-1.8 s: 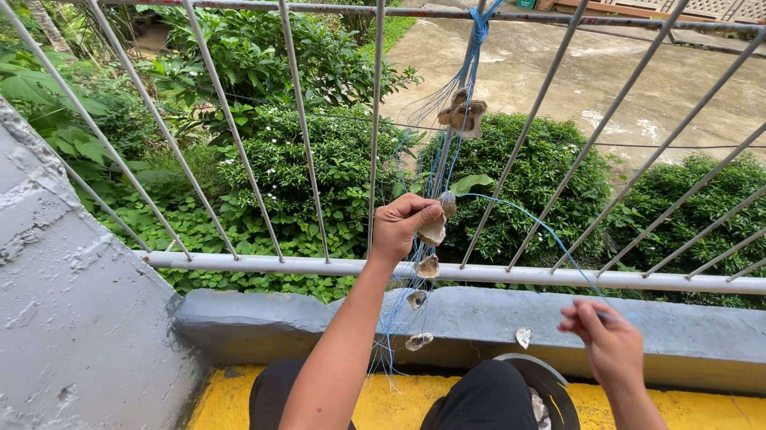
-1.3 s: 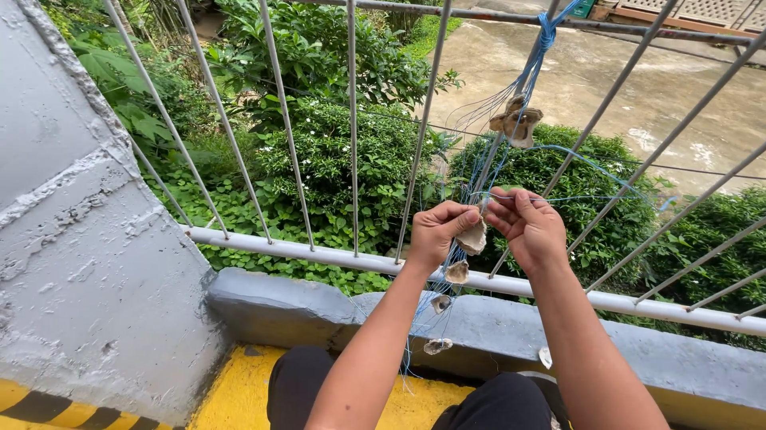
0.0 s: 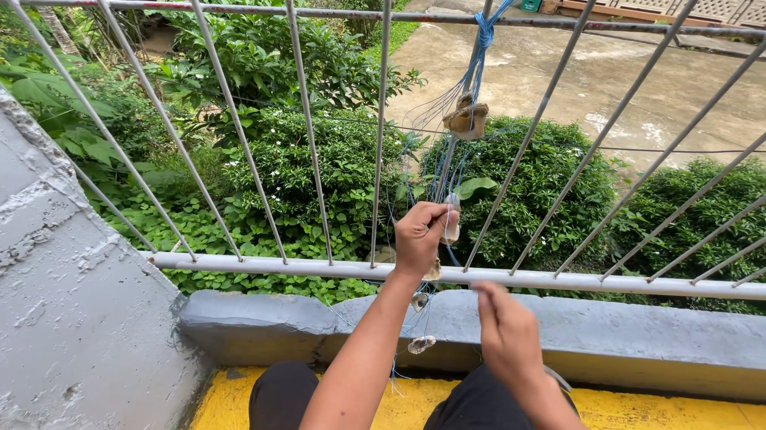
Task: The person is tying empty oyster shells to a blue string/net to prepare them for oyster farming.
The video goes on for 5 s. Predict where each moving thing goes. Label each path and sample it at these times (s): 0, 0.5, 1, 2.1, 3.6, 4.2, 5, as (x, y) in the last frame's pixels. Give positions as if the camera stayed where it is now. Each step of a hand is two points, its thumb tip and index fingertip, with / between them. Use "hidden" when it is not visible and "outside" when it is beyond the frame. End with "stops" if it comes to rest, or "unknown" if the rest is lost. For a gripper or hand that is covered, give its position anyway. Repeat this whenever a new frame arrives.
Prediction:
tan and white oyster shell: (450, 227) (454, 218) (458, 226) hidden (449, 212) (456, 227) (450, 212)
blue string: (455, 257) (477, 322) (505, 273) (458, 256) (441, 297) (447, 295) (435, 319)
left hand: (454, 214)/(451, 207) (456, 213)/(454, 190) (468, 216)/(471, 205) (458, 217)/(472, 204) (456, 209)/(448, 206) (456, 226)/(467, 215) (444, 281)/(451, 280)

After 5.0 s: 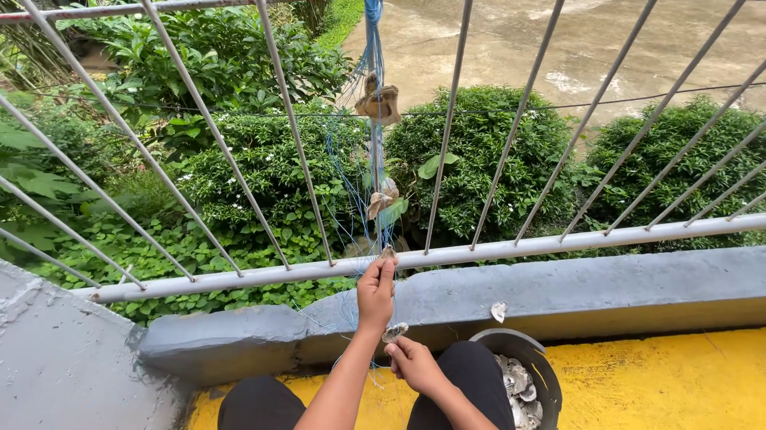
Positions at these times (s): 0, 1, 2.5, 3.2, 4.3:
white oyster shell: hidden hidden hidden (507, 344) (417, 312)
blue string: (390, 305) (379, 286) (382, 288) (383, 291) (384, 303)
left hand: (390, 265)/(397, 263) (377, 291)/(386, 290) (383, 293)/(392, 294) (383, 295)/(392, 295) (388, 309)/(393, 316)
right hand: (392, 343)/(389, 351) (500, 416)/(521, 400) (508, 383)/(500, 363) (511, 348)/(506, 336) (420, 306)/(419, 301)

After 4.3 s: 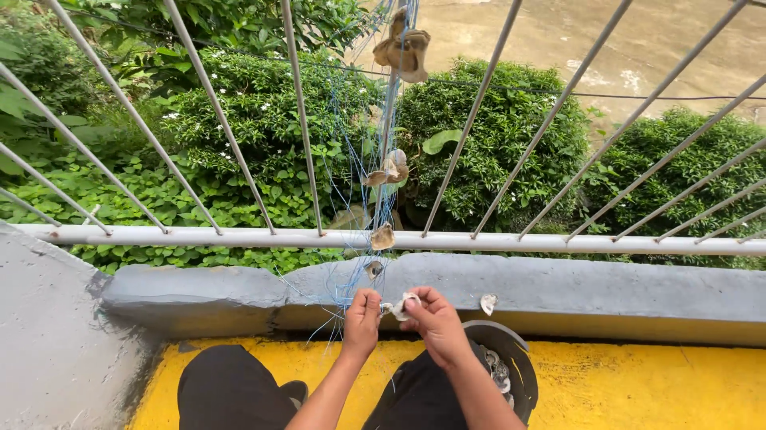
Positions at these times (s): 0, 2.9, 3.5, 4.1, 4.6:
white oyster shell: (406, 307) (309, 332) (349, 359) (354, 360) (357, 360)
blue string: (371, 290) (373, 348) (460, 200) stops
left hand: (374, 298)/(379, 305) (300, 324)/(319, 322) (346, 357)/(347, 346) (349, 359)/(357, 346) (351, 358)/(357, 345)
right hand: (410, 301)/(409, 295) (392, 398)/(387, 400) (379, 319)/(378, 323) (377, 322)/(368, 324) (373, 324)/(366, 324)

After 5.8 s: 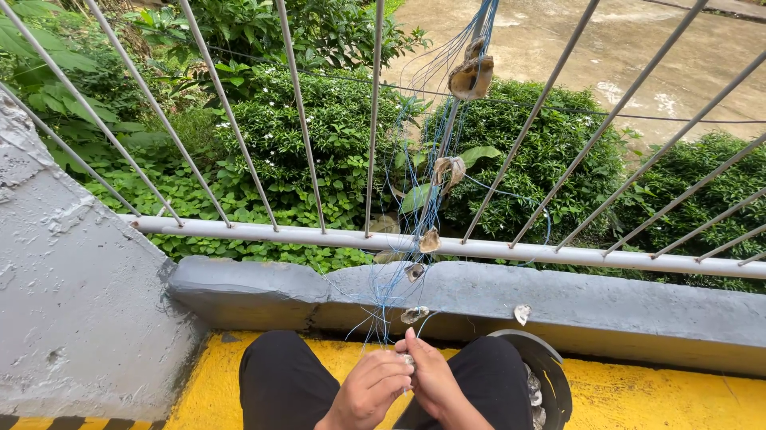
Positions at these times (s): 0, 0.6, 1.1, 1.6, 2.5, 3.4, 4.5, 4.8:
white oyster shell: (406, 360) (421, 382) (433, 401) (436, 356) (436, 248) (437, 247) (442, 243) (442, 239)
blue string: (521, 203) (446, 313) (441, 311) (443, 306) (446, 306) (442, 309) (460, 305) (458, 306)
right hand: (415, 330)/(400, 347) (414, 358)/(435, 360) (444, 404)/(435, 407) (448, 405)/(443, 414) (458, 363)/(445, 366) (446, 385)/(434, 382) (475, 369)/(460, 364) (473, 368)/(457, 359)

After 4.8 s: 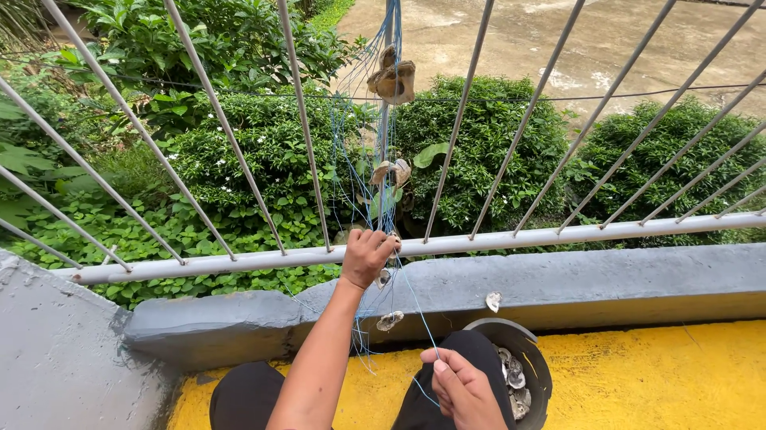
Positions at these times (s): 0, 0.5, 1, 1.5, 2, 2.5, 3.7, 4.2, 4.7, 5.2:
white oyster shell: (395, 242) (393, 242) (392, 246) (387, 246) (394, 301) (385, 300) (402, 305) (391, 294) (403, 253) (390, 261)
blue string: (419, 306) (425, 308) (454, 315) (485, 289) (407, 266) (398, 246) (424, 269) (434, 247) (462, 319) (397, 321)
left hand: (395, 245)/(393, 242) (389, 242)/(391, 237) (394, 245)/(392, 242) (387, 242)/(386, 241) (395, 285)/(396, 289) (385, 284)/(387, 288) (407, 301)/(405, 297) (399, 285)/(395, 282) (402, 245)/(400, 244) (395, 255)/(393, 233)
right hand: (440, 365)/(425, 358) (465, 394)/(454, 385) (524, 395)/(521, 389) (588, 350)/(590, 346) (418, 247)/(413, 244) (403, 247)/(396, 249) (404, 286)/(396, 273) (432, 312)/(433, 293) unknown

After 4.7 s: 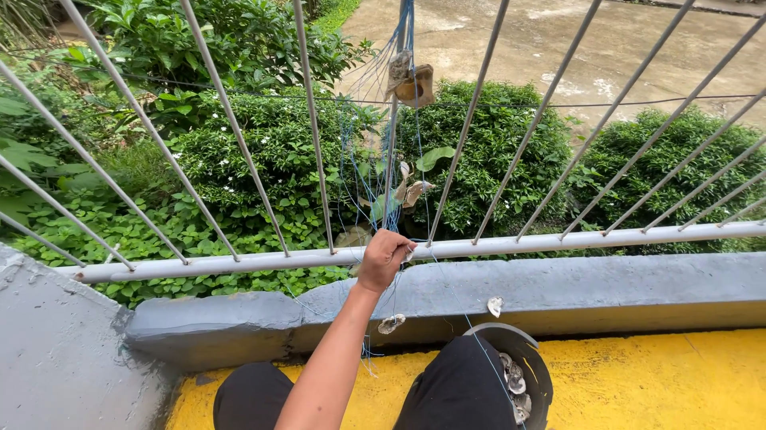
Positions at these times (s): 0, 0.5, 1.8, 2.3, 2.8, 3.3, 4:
blue string: (467, 320) (400, 323) (397, 276) stops
left hand: (408, 247)/(406, 246) (400, 256)/(400, 235) (397, 257)/(405, 240) (389, 256)/(405, 241) (393, 254)/(397, 234) (393, 249)/(404, 240) (393, 238)/(400, 234)

